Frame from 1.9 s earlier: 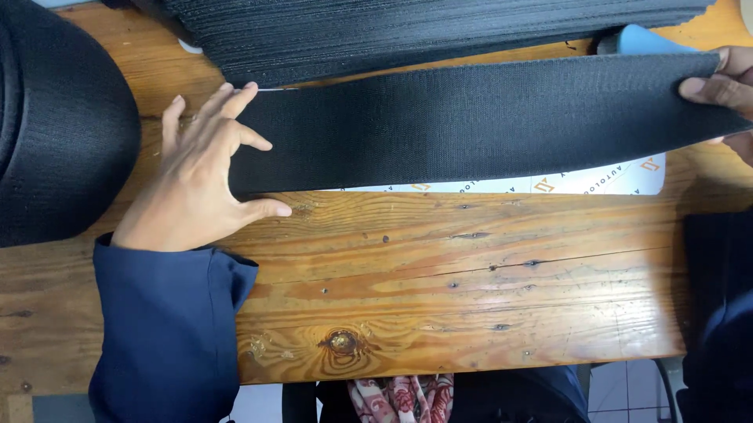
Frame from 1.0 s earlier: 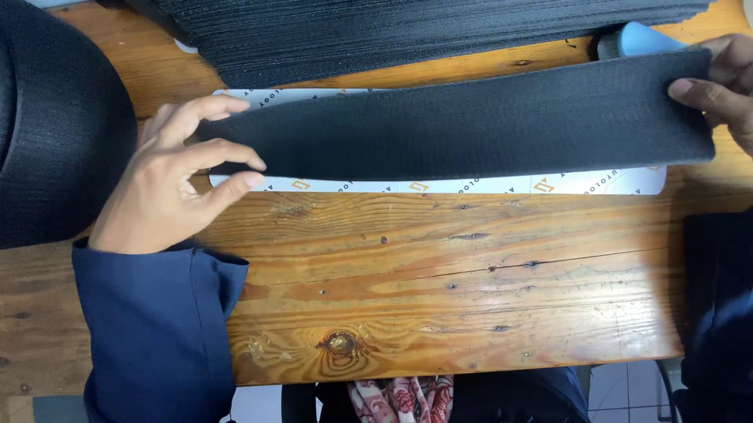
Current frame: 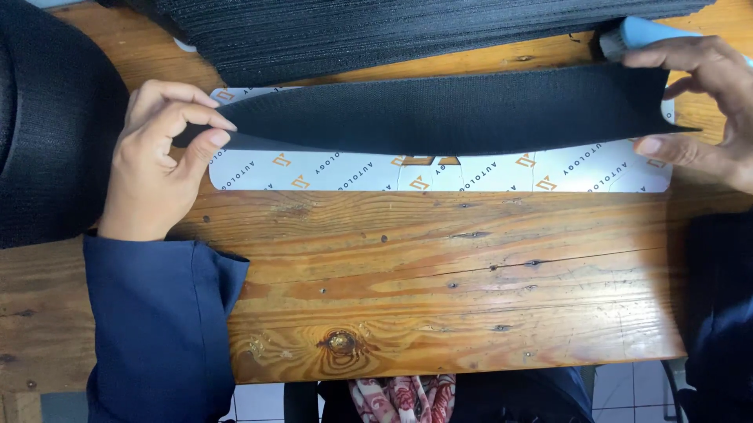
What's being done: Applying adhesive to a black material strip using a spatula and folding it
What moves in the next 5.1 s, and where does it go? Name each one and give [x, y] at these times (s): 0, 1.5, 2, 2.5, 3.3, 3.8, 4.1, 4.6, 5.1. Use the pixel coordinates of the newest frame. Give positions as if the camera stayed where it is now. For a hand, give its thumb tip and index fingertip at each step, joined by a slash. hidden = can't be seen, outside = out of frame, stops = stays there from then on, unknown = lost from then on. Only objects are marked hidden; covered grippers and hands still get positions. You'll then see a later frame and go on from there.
black textured material strip: [435, 115] [441, 104] [435, 127] [434, 124] [426, 140] [427, 135] [436, 128] stops
left hand: [224, 127]/[226, 127] [282, 146]/[227, 145] [280, 152]/[262, 102] [296, 156]/[290, 106] [343, 177]/[354, 120] [365, 167]/[358, 110] [366, 153]/[355, 112] [364, 143]/[350, 124] [364, 144]/[347, 128]
right hand: [642, 148]/[637, 58] [607, 118]/[648, 89] [599, 134]/[606, 74] [572, 139]/[591, 68] [533, 159]/[536, 96] [496, 149]/[505, 100] [525, 127]/[511, 95] [499, 122]/[526, 98] [498, 123]/[525, 101]

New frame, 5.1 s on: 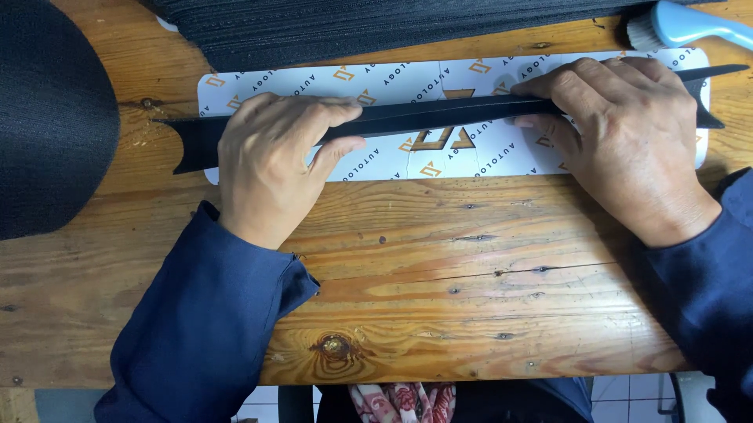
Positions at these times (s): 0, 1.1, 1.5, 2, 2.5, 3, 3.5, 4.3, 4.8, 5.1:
black textured material strip: [445, 114] [446, 114] [462, 99] [463, 91] [464, 81] [463, 79] [458, 82] [431, 126] [420, 110] [416, 110]
left hand: [367, 136]/[349, 118] [368, 133]/[353, 109] [343, 134]/[320, 75] [308, 121]/[293, 81] [312, 110]/[292, 86] [315, 110]/[294, 93] [284, 121]/[290, 44] [359, 159]/[329, 101] [312, 130]/[297, 84] [324, 131]/[301, 105]
right hand: [512, 114]/[543, 90] [519, 110]/[549, 89] [555, 108]/[577, 50] [568, 109]/[601, 52] [568, 101]/[606, 59] [577, 90]/[610, 66] [582, 91]/[605, 53] [537, 162]/[548, 58] [545, 139]/[576, 63] [553, 120]/[582, 70]

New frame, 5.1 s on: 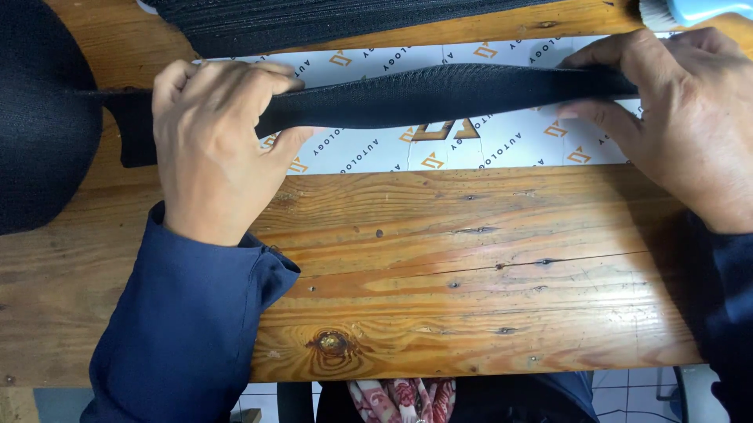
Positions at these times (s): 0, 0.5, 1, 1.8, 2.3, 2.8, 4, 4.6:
black textured material strip: [412, 99] [412, 96] [410, 98] [405, 96] [406, 92] [400, 90] [411, 115] [411, 111]
left hand: [315, 121]/[290, 94] [325, 114]/[289, 100] [318, 120]/[288, 93] [310, 112]/[290, 89] [318, 116]/[287, 91] [318, 115]/[285, 94] [366, 129]/[328, 103] [349, 124]/[332, 99]
right hand: [555, 107]/[586, 54] [559, 91]/[578, 67] [557, 123]/[581, 38] [591, 111]/[618, 50] [593, 89]/[616, 60] [597, 80]/[617, 62] [558, 116]/[593, 70] [570, 99]/[569, 66]

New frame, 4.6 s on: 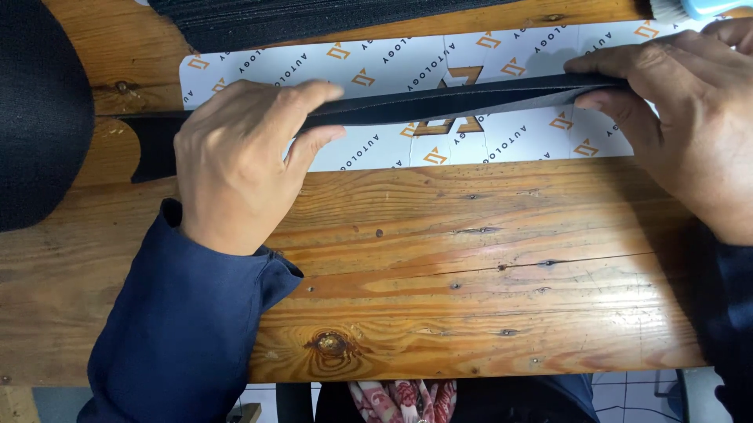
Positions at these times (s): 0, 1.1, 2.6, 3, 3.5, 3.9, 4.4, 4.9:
black textured material strip: [412, 106] [477, 113] [479, 102] [477, 97] [479, 97] [479, 99] [476, 106] [478, 112]
left hand: [347, 120]/[330, 93] [371, 132]/[351, 98] [308, 130]/[319, 73] [329, 122]/[319, 88] [332, 120]/[315, 94] [330, 123]/[314, 99] [323, 141]/[332, 72] [327, 158]/[336, 94]
right hand: [576, 94]/[575, 59] [544, 129]/[561, 70] [550, 130]/[573, 35] [546, 111]/[567, 72] [549, 101]/[572, 78] [551, 103]/[576, 76] [551, 139]/[550, 57] [540, 110]/[548, 79]

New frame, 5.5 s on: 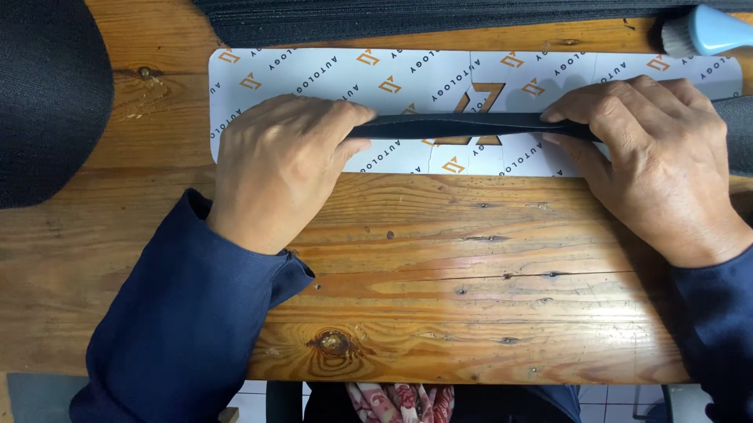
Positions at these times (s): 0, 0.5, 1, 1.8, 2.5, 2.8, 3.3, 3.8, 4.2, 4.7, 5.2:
black textured material strip: [497, 125] [500, 131] [479, 103] [418, 112] [412, 111] [401, 93] [392, 97] [377, 93] [371, 84] [377, 101] [376, 92]
left hand: [368, 143]/[363, 120] [374, 168]/[391, 79] [324, 131]/[343, 62] [338, 142]/[339, 82] [335, 136]/[333, 87] [330, 126]/[327, 70] [320, 130]/[321, 63] [309, 130]/[300, 66] [308, 125]/[294, 57] [301, 130]/[295, 63] [306, 126]/[293, 63]
right hand: [547, 125]/[560, 110] [544, 139]/[555, 93] [569, 120]/[610, 62] [565, 134]/[596, 67] [565, 130]/[604, 68] [560, 146]/[610, 58] [565, 164]/[593, 47] [565, 136]/[593, 43] [584, 111]/[597, 42] [596, 172]/[617, 56] [728, 55]/outside

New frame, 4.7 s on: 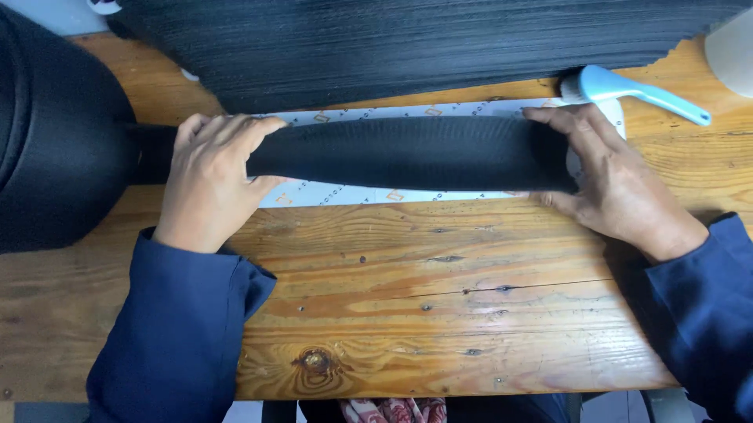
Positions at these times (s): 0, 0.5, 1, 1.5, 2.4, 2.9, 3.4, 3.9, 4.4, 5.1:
black textured material strip: [347, 153] [348, 146] [341, 140] [343, 150] [383, 151] [386, 158] [382, 153] [383, 155] [389, 154] [401, 158]
light blue brush: [624, 86] [621, 87] [704, 79] [701, 97] stops
left hand: [287, 179]/[279, 128] [291, 175]/[278, 128] [281, 174]/[270, 125] [282, 174]/[276, 129] [311, 187]/[311, 131] [333, 185]/[318, 140] [325, 175]/[311, 142] [329, 175]/[310, 146] [334, 180]/[316, 154] [349, 180]/[334, 148]
right hand: [537, 201]/[535, 110] [630, 103]/[633, 62] [730, 103]/[721, 69] [557, 206]/[580, 71] [587, 172]/[600, 105] [598, 146]/[601, 123] [584, 153]/[590, 123] [571, 170]/[584, 119] [579, 150]/[625, 142] [525, 174]/[538, 120]

